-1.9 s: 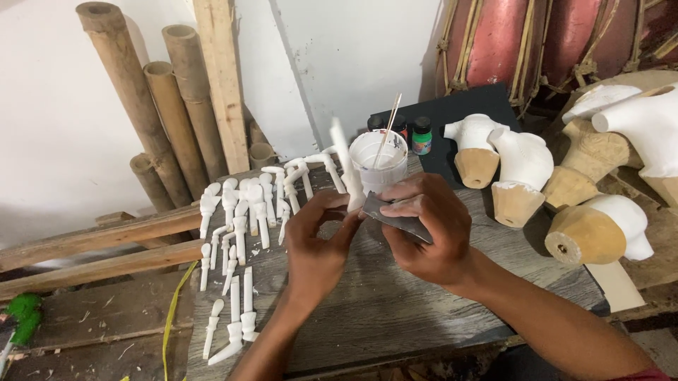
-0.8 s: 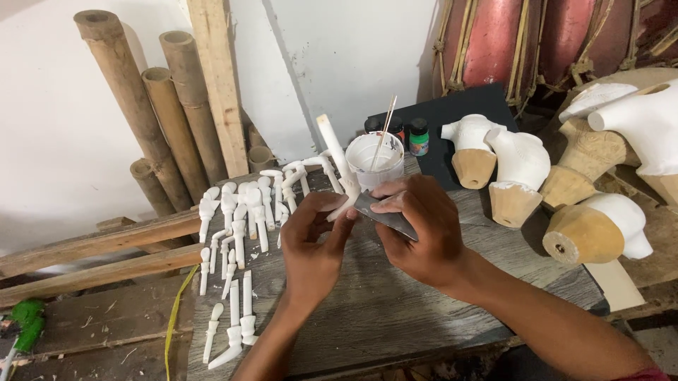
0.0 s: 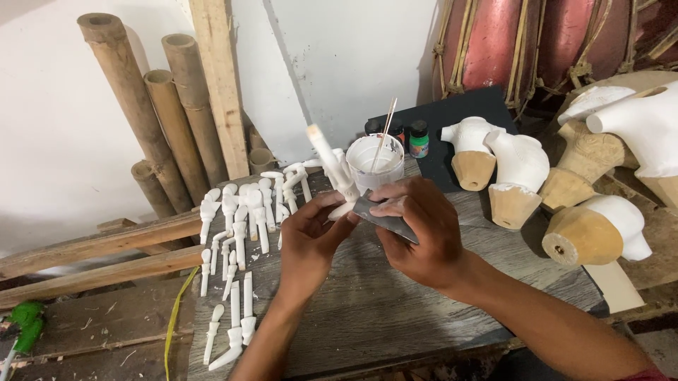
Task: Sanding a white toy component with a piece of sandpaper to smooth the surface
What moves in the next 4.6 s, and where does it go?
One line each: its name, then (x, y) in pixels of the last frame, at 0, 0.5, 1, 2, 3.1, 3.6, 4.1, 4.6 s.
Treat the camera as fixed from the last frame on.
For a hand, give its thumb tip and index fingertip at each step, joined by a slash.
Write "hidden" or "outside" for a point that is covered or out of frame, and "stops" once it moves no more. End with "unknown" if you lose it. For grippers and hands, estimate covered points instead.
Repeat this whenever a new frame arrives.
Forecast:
white toy leg with foot: (340, 178) (347, 178) (353, 184) (358, 177) (365, 180) (370, 184) stops
gray piece of sandpaper: (386, 219) (381, 227) (389, 219) (391, 220) (403, 217) (393, 213) stops
left hand: (360, 214)/(351, 196) (349, 212)/(352, 202) (355, 217)/(351, 210) (351, 221)/(350, 205) (361, 212)/(354, 198) (369, 220)/(358, 206) stops
right hand: (375, 208)/(372, 219) (369, 217)/(363, 222) (381, 209)/(374, 211) (379, 205)/(372, 209) (386, 201)/(384, 205) (370, 207)/(380, 195) (373, 207)/(378, 203) (378, 203)/(384, 200)

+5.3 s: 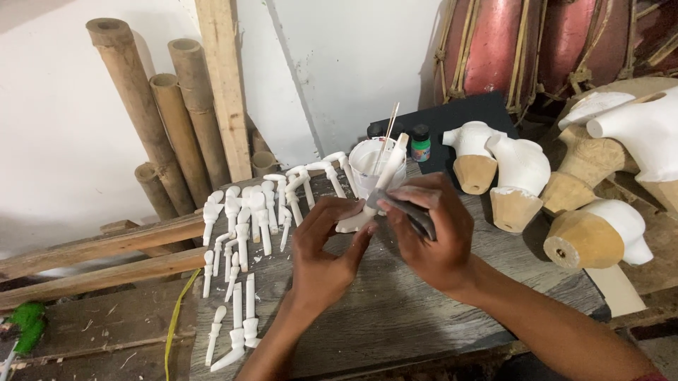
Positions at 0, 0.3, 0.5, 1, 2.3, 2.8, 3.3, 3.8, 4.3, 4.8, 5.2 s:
left hand: (374, 222)/(364, 208) (372, 222)/(361, 207) (372, 223)/(362, 205) (355, 227)/(367, 215) (376, 246)/(363, 201) (370, 233)/(363, 203) (371, 226)/(363, 197) (375, 228)/(371, 198) (376, 228)/(368, 203) (377, 231)/(365, 206) (378, 236)/(365, 216)
right hand: (388, 199)/(394, 202) (390, 197)/(402, 196) (381, 207)/(391, 207) (383, 219)/(391, 205) (388, 202)/(404, 202) (382, 210)/(387, 210) (386, 210)/(389, 211) (385, 210)/(388, 211) (384, 208)/(387, 208) (380, 211)/(383, 209) (373, 210)/(383, 205)

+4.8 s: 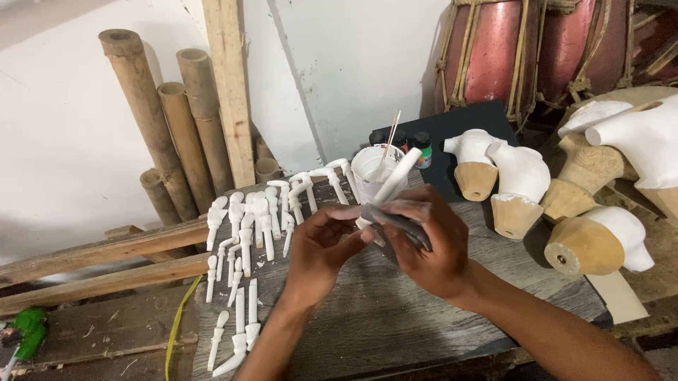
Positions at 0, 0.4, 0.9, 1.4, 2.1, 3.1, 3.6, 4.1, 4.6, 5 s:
left hand: (379, 235)/(368, 211) (380, 240)/(368, 221) (371, 228)/(362, 214) (373, 229)/(362, 214) (367, 225)/(358, 210) (366, 228)/(358, 214) (369, 230)/(360, 216) (357, 225)/(349, 212) (366, 228)/(357, 214) (367, 230)/(360, 217)
right hand: (382, 215)/(385, 213) (376, 214)/(385, 209) (369, 216)/(377, 210) (379, 213)/(395, 214) (372, 216)/(390, 217) (377, 211)/(396, 217) (380, 214)/(400, 217) (372, 213)/(389, 218) (371, 214)/(391, 220) (381, 213)/(401, 217)

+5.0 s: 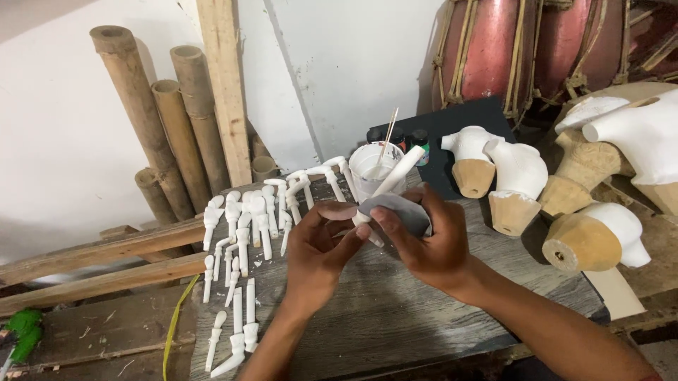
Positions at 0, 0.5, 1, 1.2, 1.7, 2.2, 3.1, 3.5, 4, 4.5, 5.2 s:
white toy leg with foot: (381, 190) (380, 191) (378, 192) (375, 194) (375, 192) (378, 195) (384, 211) (379, 209) (378, 212) (374, 212) (370, 202)
gray piece of sandpaper: (398, 213) (401, 211) (398, 215) (395, 217) (395, 215) (398, 216) (416, 205) (412, 202) (413, 204) (400, 209) (440, 194)
left hand: (366, 230)/(359, 216) (366, 228)/(356, 213) (364, 228)/(352, 215) (363, 226)/(355, 213) (365, 226)/(353, 215) (363, 228)/(352, 216) (372, 242)/(369, 212) (370, 235)/(368, 213) (374, 235)/(364, 216) (371, 232)/(352, 222) (364, 222)/(353, 200)
right hand: (380, 212)/(400, 216) (386, 205)/(404, 212) (386, 210)/(402, 216) (378, 214)/(394, 219) (379, 210)/(397, 216) (383, 207)/(401, 216) (396, 197)/(418, 208) (389, 195)/(414, 209) (396, 199)/(418, 209) (379, 205)/(400, 209) (419, 186)/(431, 202)

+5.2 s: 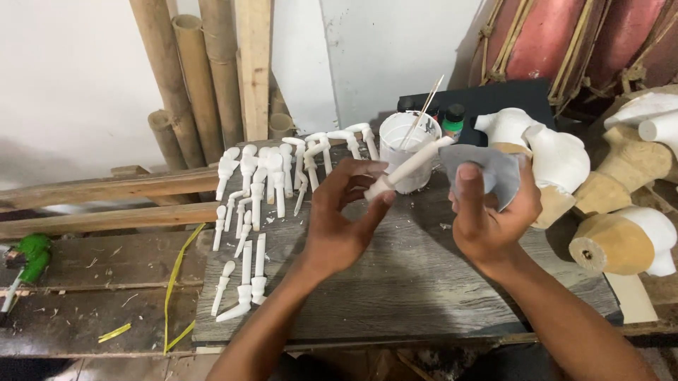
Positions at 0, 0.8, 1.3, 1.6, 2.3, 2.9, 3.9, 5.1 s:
white toy leg with foot: (398, 175) (278, 218) (273, 260) (286, 250) (289, 253) stops
gray piece of sandpaper: (484, 175) (469, 177) (467, 180) (470, 180) (467, 175) (468, 178) (464, 166) (400, 181)
white toy leg with foot: (353, 146) (353, 146) (353, 146) (353, 146) (353, 146) (352, 149) (370, 128) (373, 142)
left hand: (396, 195)/(388, 169) (271, 242)/(263, 229) (280, 278)/(264, 266) (296, 270)/(280, 259) (351, 222)/(334, 230) (359, 183)/(356, 179) (340, 143)/(339, 123) (379, 176)/(382, 157)
right hand: (463, 163)/(470, 182) (459, 176)/(473, 159) (459, 175)/(470, 179) (461, 175)/(472, 182) (458, 174)/(473, 174) (461, 169)/(466, 184) (454, 159)/(458, 164) (395, 177)/(392, 171)

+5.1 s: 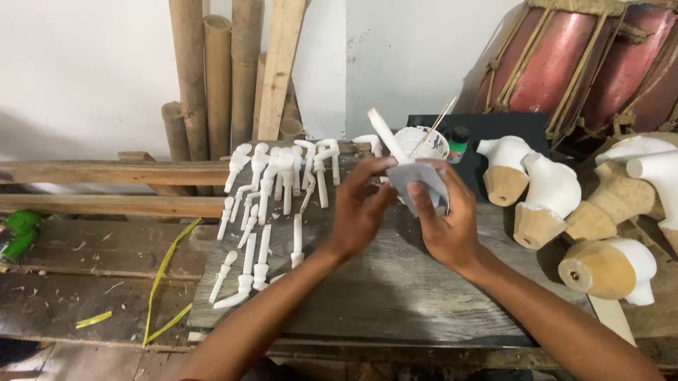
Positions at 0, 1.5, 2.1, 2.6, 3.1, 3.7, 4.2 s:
gray piece of sandpaper: (417, 185) (430, 200) (428, 200) (440, 195) (443, 195) (450, 184) (445, 178)
white toy leg with foot: (394, 148) (413, 185) (411, 186) (417, 186) (418, 187) (413, 185) (410, 182)
left hand: (397, 180)/(401, 163) (411, 198)/(403, 195) (408, 198)/(400, 196) (412, 197)/(405, 198) (411, 202)/(401, 200) (410, 202)/(399, 195) (406, 198)/(393, 194)
right hand: (415, 180)/(411, 176) (412, 192)/(428, 193) (405, 190)/(426, 195) (413, 187)/(437, 195) (427, 184)/(449, 190) (420, 175)/(443, 185) (410, 175)/(438, 182)

